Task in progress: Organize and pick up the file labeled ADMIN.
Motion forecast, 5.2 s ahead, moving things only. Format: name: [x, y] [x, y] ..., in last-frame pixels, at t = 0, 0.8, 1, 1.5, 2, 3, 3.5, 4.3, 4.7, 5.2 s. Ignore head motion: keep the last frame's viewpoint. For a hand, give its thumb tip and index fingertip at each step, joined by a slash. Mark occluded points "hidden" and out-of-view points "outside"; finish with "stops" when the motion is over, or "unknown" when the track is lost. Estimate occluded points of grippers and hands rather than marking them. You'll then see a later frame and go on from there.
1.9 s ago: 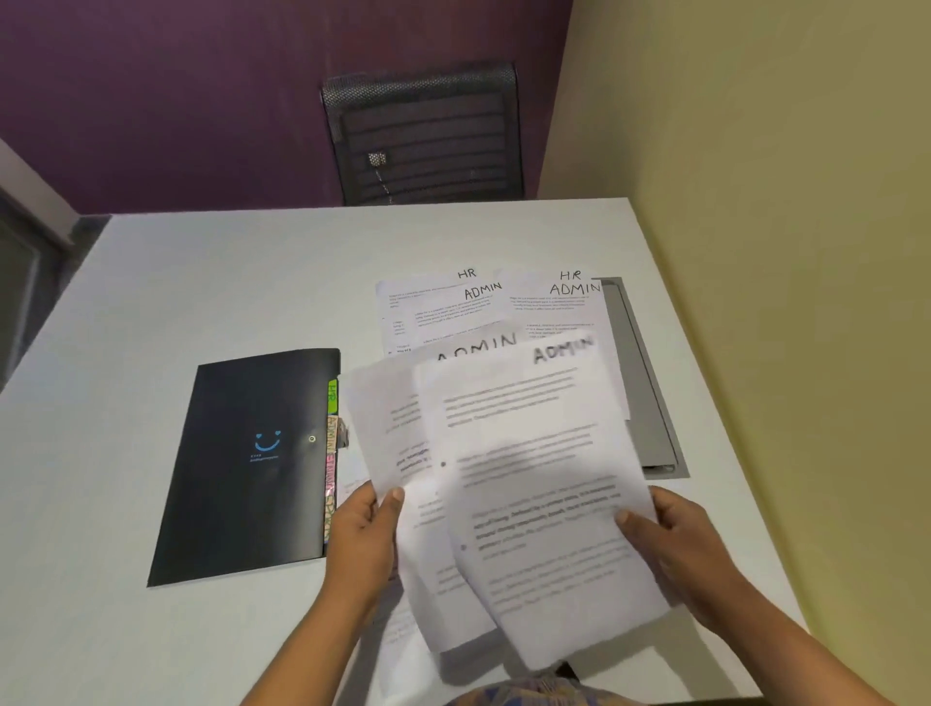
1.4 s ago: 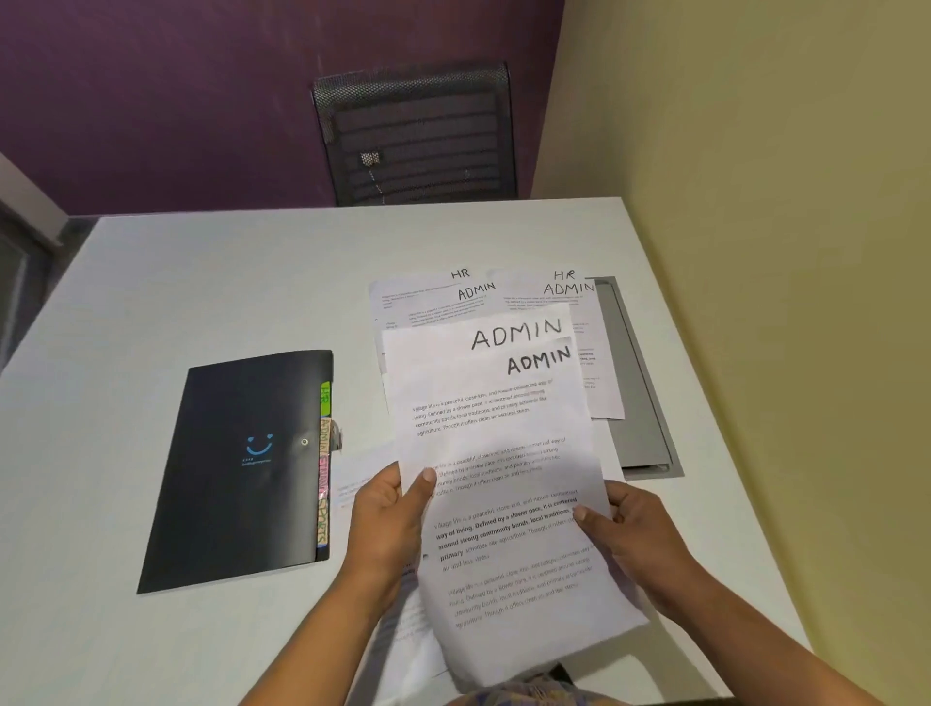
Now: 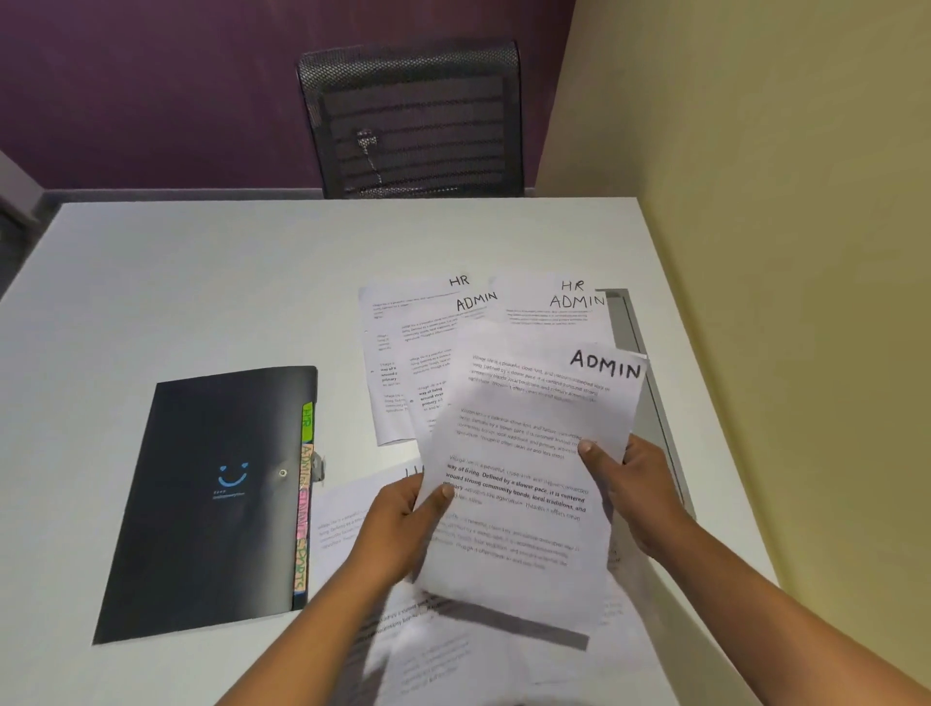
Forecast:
printed sheet labeled ADMIN: [527, 477] [400, 385] [404, 385] [409, 387] [405, 390] [413, 268] [411, 397] [409, 551] [397, 481] hidden
printed sheet labeled ADMIN: [428, 367] [477, 325] [505, 343] [543, 356] [548, 357] [502, 526] [483, 610] [538, 621] [522, 600] [486, 600]
printed sheet labeled ADMIN: [557, 319] [557, 319] [557, 319] [557, 319] [531, 280] [480, 304] [423, 390] [446, 487] [459, 427] [445, 431]
left hand: [448, 482]/[461, 494] [349, 430]/[362, 420] [354, 427]/[365, 418] [358, 428]/[368, 418] [353, 430]/[362, 415] [417, 475]/[447, 477] [394, 464]/[409, 457] [395, 551]/[405, 552] [426, 528]/[422, 503] [449, 535]/[447, 504]
right hand: [582, 438]/[577, 436] [512, 370]/[516, 382] [571, 389]/[571, 403] [597, 408]/[608, 410] [607, 412]/[616, 405] [592, 510]/[621, 517] [578, 543]/[624, 555] [626, 602]/[620, 593] [585, 538]/[580, 530] [561, 545]/[562, 530]

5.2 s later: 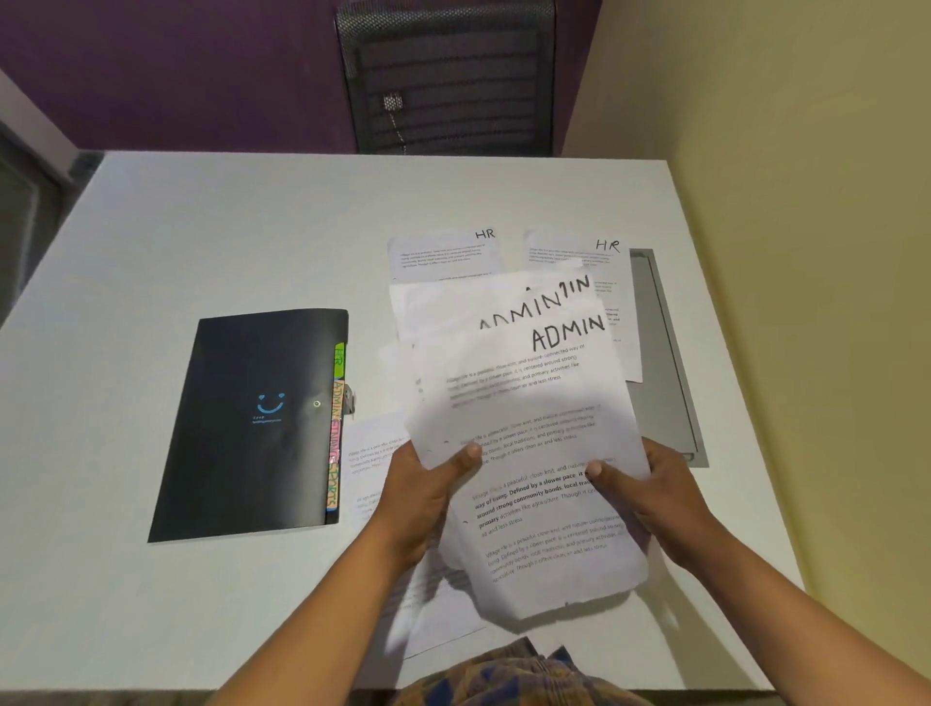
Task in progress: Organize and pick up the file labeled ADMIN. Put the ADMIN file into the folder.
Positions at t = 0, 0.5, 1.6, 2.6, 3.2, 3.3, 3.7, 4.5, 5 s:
black folder with blue smiley: [253, 422] [253, 422] [253, 422] [253, 422] [253, 422] [251, 423] [239, 418] [175, 420] [182, 431]
printed sheet labeled ADMIN: [527, 459] [591, 391] [548, 405] [499, 436] [465, 450] [465, 452] [462, 436] [349, 406] [283, 385]
printed sheet labeled ADMIN: [495, 313] [637, 314] hidden hidden hidden hidden hidden hidden hidden
left hand: [479, 450]/[476, 425] [492, 394]/[505, 374] [489, 418]/[486, 401] [410, 504]/[400, 533] [330, 494]/[266, 460] [332, 496]/[259, 456] [292, 490]/[268, 422] [187, 497]/[178, 431] [195, 492]/[184, 436]
right hand: [583, 465]/[584, 454] [612, 423]/[627, 404] [581, 429]/[595, 411] [558, 461]/[549, 459] [517, 491]/[512, 487] [513, 495]/[509, 488] [499, 477]/[499, 466] [395, 423]/[386, 441] [338, 393]/[332, 413]

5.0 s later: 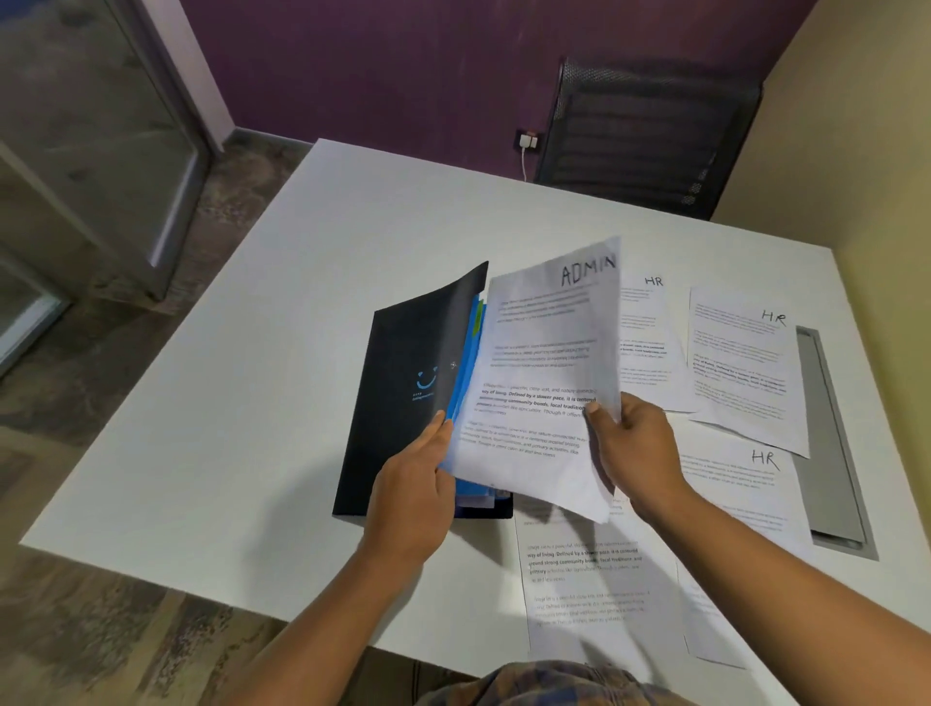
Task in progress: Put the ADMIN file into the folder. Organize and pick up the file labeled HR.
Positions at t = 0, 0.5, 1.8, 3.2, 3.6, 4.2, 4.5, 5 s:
printed sheet labeled ADMIN: [538, 381] [508, 402] hidden hidden hidden hidden hidden hidden
printed sheet labeled HR: [594, 560] [594, 560] [594, 560] [664, 552] [698, 569] [723, 542] [728, 444] [760, 369]
printed sheet labeled HR: [749, 509] [749, 509] [749, 509] [749, 509] [764, 555] [830, 579] [743, 560] [717, 529]
left hand: [445, 459]/[440, 406] [443, 465]/[435, 414] [489, 491]/[474, 440] [588, 571]/[532, 550] [587, 557]/[582, 558] [589, 533]/[591, 519] [644, 506]/[647, 490] [646, 507]/[655, 487]
right hand: [592, 400]/[584, 418] [556, 415]/[560, 446] [606, 469]/[621, 493] [830, 613]/[830, 601] [806, 614]/[825, 603] [870, 670]/[869, 667] [809, 632]/[816, 639] [769, 551]/[766, 540]

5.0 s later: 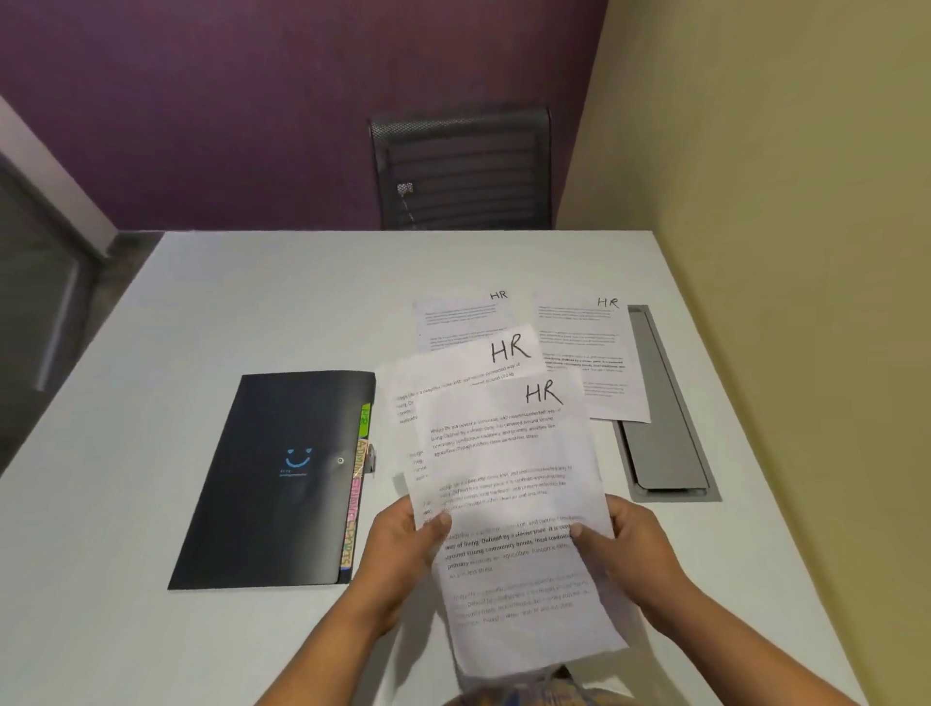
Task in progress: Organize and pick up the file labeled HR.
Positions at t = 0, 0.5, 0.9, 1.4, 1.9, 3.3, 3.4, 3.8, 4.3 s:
printed sheet labeled HR: [512, 517] [543, 422] [527, 411] [561, 389] [571, 412] [505, 395] [507, 394] [495, 398] [458, 415]
printed sheet labeled HR: [463, 320] [463, 320] [463, 320] [461, 345] [454, 339] hidden hidden hidden hidden
printed sheet labeled HR: [589, 354] [589, 354] [589, 354] [589, 354] [589, 354] [590, 351] [591, 352] [610, 337] [564, 415]
left hand: [452, 514]/[462, 492] [484, 428]/[488, 408] [488, 409]/[495, 407] [462, 365]/[416, 373] [430, 331]/[436, 335] [464, 385]/[465, 379] [465, 384]/[465, 378] [457, 392]/[455, 381] [464, 416]/[458, 402]
right hand: [570, 523]/[562, 514] [572, 428]/[575, 408] [578, 431]/[573, 417] [601, 408]/[594, 398] [613, 422]/[605, 417] [613, 370]/[635, 371] [608, 374]/[639, 378] [629, 365]/[635, 366] [608, 437]/[597, 428]

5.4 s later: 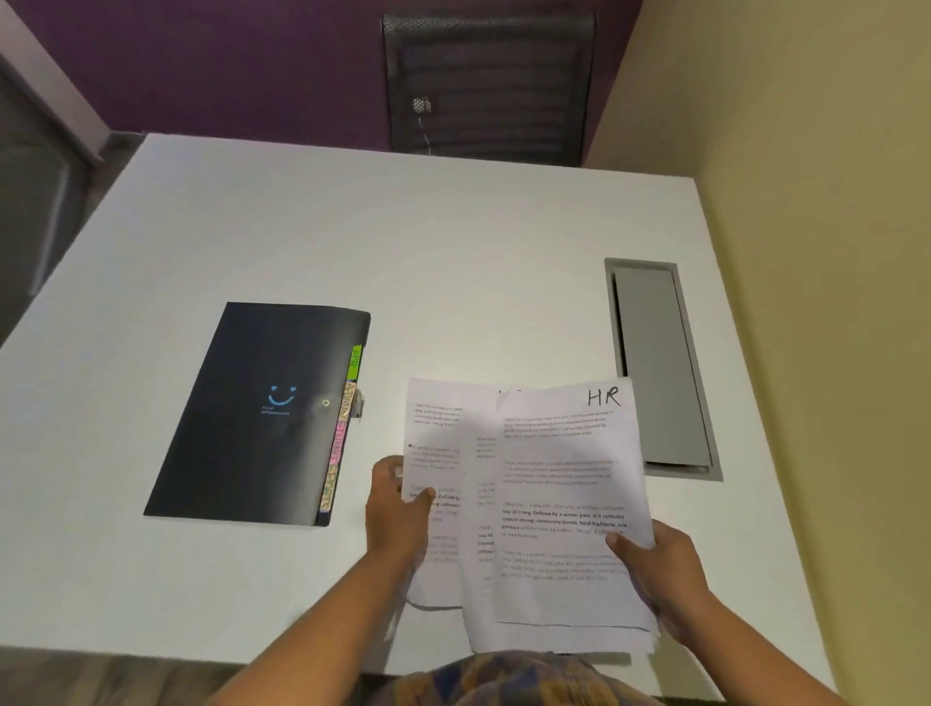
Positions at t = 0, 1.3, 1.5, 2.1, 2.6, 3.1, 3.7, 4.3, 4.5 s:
printed sheet labeled HR: [477, 502] [473, 531] [492, 525] hidden hidden hidden hidden hidden hidden
printed sheet labeled HR: [570, 512] [572, 547] [626, 572] [564, 463] [598, 390] [576, 406] [518, 419] [465, 452] [469, 453]
left hand: [430, 488]/[413, 462] [441, 512]/[449, 494] [436, 510]/[444, 490] [509, 449]/[510, 438] [523, 414]/[523, 380] [519, 416]/[517, 396] [444, 446]/[458, 446] [325, 469]/[273, 440] [329, 473]/[251, 432]
right hand: [610, 536]/[611, 531] [615, 575]/[603, 569] [670, 612]/[658, 594] [590, 489]/[585, 467] [604, 425]/[629, 394] [585, 443]/[600, 408] [576, 436]/[567, 433] [538, 470]/[531, 469] [544, 475]/[539, 473]

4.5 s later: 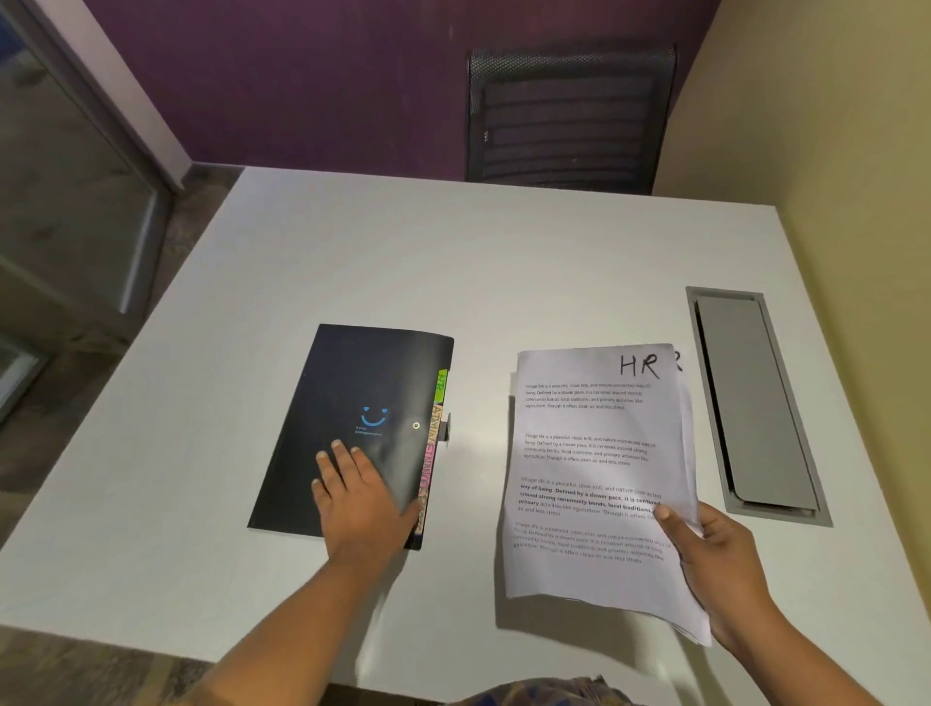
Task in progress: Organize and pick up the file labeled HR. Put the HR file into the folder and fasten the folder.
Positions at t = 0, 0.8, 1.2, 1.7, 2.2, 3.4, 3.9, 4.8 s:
black folder with blue smiley: [356, 432] [395, 431] [540, 433] [573, 425] [594, 423] [577, 427] stops
printed sheet labeled HR: [601, 483] [630, 423] [691, 420] [685, 445] [643, 402] hidden hidden hidden
left hand: [423, 492]/[350, 447] [423, 467]/[420, 467] [564, 470]/[563, 493] [610, 472]/[614, 484] [632, 472]/[633, 458] [588, 479]/[542, 413] stops
right hand: [656, 508]/[650, 506] [688, 454]/[675, 449] [763, 461]/[746, 471] [734, 459]/[715, 468] [636, 441]/[641, 444] [661, 415]/[659, 423] [639, 413]/[662, 434] [632, 420]/[652, 427]

